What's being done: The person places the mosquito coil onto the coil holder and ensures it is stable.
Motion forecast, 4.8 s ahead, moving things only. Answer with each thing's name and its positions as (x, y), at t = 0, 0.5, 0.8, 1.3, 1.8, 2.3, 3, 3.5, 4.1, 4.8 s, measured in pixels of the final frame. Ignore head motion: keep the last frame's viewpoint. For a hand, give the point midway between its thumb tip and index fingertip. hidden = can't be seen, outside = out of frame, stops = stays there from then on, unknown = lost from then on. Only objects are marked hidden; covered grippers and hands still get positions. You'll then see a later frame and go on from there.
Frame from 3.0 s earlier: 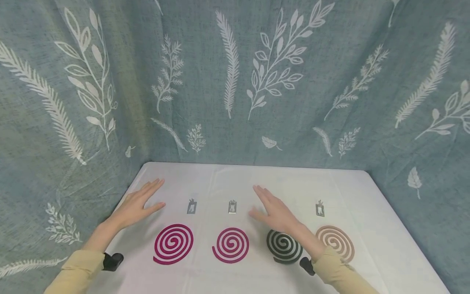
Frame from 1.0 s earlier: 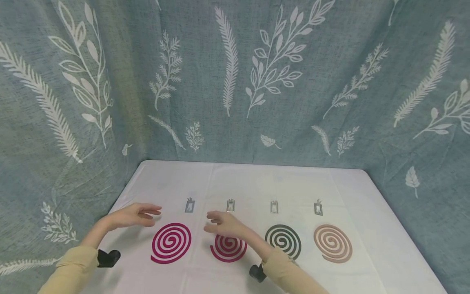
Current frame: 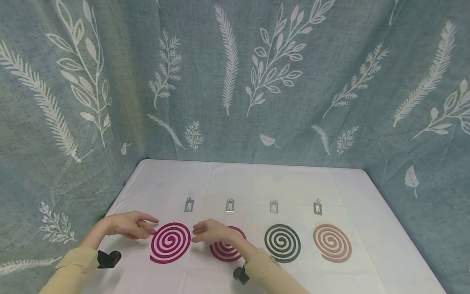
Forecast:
magenta spiral mosquito coil: (171, 242) (172, 241) (173, 237) (177, 228) (180, 223) (182, 218) (184, 209) (187, 206) (189, 201) (191, 199)
left hand: (147, 227) (150, 226) (153, 223) (157, 218) (159, 215) (160, 209) (161, 203) (162, 202) (165, 198) (167, 196)
right hand: (185, 232) (182, 234) (183, 230) (187, 221) (191, 216) (193, 212) (194, 208) (195, 206) (198, 201) (199, 200)

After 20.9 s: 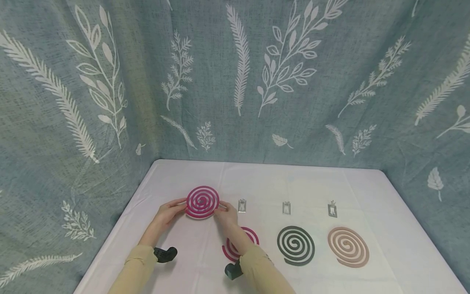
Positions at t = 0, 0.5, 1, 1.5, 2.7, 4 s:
left hand: (179, 201) (179, 201) (179, 200) (179, 200) (170, 196) (179, 181)
right hand: (209, 204) (209, 205) (209, 205) (209, 205) (212, 202) (215, 196)

